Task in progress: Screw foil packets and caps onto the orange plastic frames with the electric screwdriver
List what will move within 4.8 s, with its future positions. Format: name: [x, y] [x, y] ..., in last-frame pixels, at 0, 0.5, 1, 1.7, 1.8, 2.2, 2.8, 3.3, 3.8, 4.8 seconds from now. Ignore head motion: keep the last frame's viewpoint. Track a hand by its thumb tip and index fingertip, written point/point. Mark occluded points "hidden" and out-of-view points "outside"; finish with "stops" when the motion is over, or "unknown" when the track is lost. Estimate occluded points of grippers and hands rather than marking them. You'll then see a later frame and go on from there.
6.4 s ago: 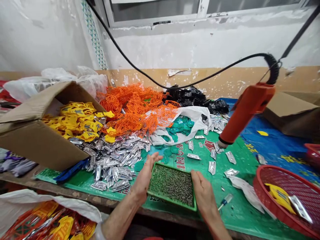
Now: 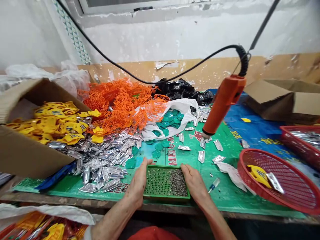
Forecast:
green screw tray: [166, 183] [182, 174] [182, 173] [180, 170] stops
right hand: [182, 162]/[184, 174] [191, 157]/[192, 167] [194, 158]/[195, 167] [153, 152]/[155, 151] [149, 152]/[150, 151] [160, 110]/[162, 107] [153, 117]/[155, 114] [172, 117]/[175, 114] [160, 130]/[162, 126] [148, 157]/[149, 152]

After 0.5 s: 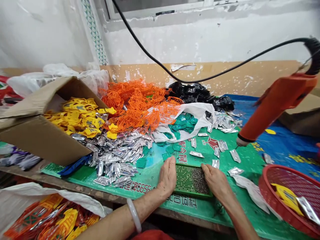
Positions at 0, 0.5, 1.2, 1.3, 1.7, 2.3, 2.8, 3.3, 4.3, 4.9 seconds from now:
left hand: [173, 157]/[178, 161] [160, 149]/[169, 151] [149, 169]/[148, 161] [149, 166]/[149, 161] [127, 126]/[123, 122] [150, 123]/[147, 116] [150, 137]/[152, 135] [152, 143]/[153, 141] [146, 150]/[145, 145] [154, 122]/[151, 120]
right hand: [202, 164]/[203, 175] [205, 165]/[205, 176] [161, 154]/[163, 153] [157, 154]/[158, 152] [171, 113]/[174, 110] [163, 119]/[165, 116] [183, 120]/[186, 117] [170, 133]/[172, 129] [156, 158]/[157, 154] [154, 152]/[155, 148]

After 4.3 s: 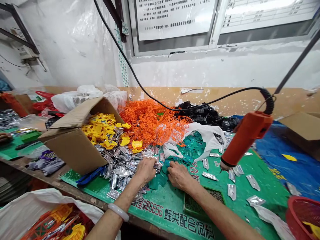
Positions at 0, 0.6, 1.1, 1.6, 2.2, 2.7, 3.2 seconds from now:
orange plastic frame: hidden [160, 137] [170, 169] [179, 222] [167, 227] [167, 215] [167, 218]
teal plastic cap: hidden [168, 164] [175, 169] [180, 208] [171, 216] [178, 212] [174, 214]
left hand: [158, 166]/[157, 160] [166, 139]/[163, 136] [177, 174]/[172, 162] [175, 206]/[175, 203] [169, 207]/[171, 202] [168, 201]/[170, 196] [170, 205]/[171, 198]
right hand: [168, 176]/[168, 171] [166, 168]/[166, 165] [178, 165]/[179, 166] [181, 207]/[177, 201] [173, 222]/[166, 210] [180, 220]/[176, 204] [177, 222]/[171, 205]

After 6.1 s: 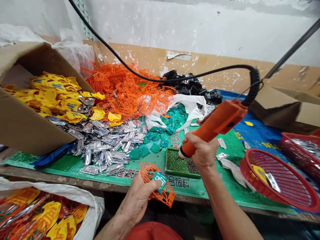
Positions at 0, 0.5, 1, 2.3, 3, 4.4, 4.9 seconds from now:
orange electric screwdriver: [213, 127] [210, 130] [210, 131] [227, 144] [229, 148] [215, 132] [232, 129]
right hand: [187, 132]/[197, 122] [185, 135]/[193, 125] [185, 137]/[191, 131] [184, 157]/[197, 128] [174, 162]/[187, 134] [187, 139]/[190, 140] [196, 137]/[201, 137]

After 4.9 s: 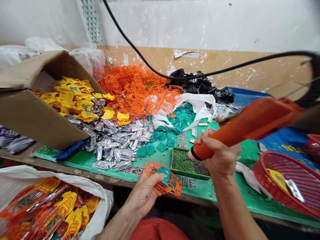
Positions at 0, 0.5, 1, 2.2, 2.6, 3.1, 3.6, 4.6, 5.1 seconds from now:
orange electric screwdriver: [241, 128] [245, 139] [241, 141] [231, 134] [227, 133] [228, 134] [229, 133] [234, 146] [230, 148]
right hand: [202, 137]/[208, 136] [201, 150]/[211, 129] [198, 153]/[206, 130] [200, 140]/[205, 140] [197, 139]/[200, 140] [198, 140]/[200, 141] [197, 139]/[200, 141] [197, 156]/[210, 131] [191, 160]/[203, 137]

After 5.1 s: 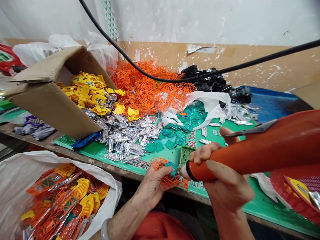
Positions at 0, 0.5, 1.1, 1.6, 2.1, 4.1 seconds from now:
orange electric screwdriver: [255, 149] [255, 152] [260, 150] [262, 152] [262, 154] [297, 83]
orange plastic frame: [170, 173] [170, 175] [170, 174] [169, 174] [169, 174] [159, 174]
teal plastic cap: [171, 169] [172, 171] [172, 170] [172, 171] [172, 172] [162, 172]
left hand: [174, 167]/[169, 162] [176, 169]/[170, 164] [176, 169]/[172, 162] [176, 171]/[172, 166] [178, 171]/[172, 166] [160, 161]/[157, 160]
right hand: [207, 159]/[222, 136] [200, 162]/[214, 137] [212, 160]/[228, 136] [210, 164]/[225, 140] [209, 165]/[222, 137] [228, 142]/[229, 139]

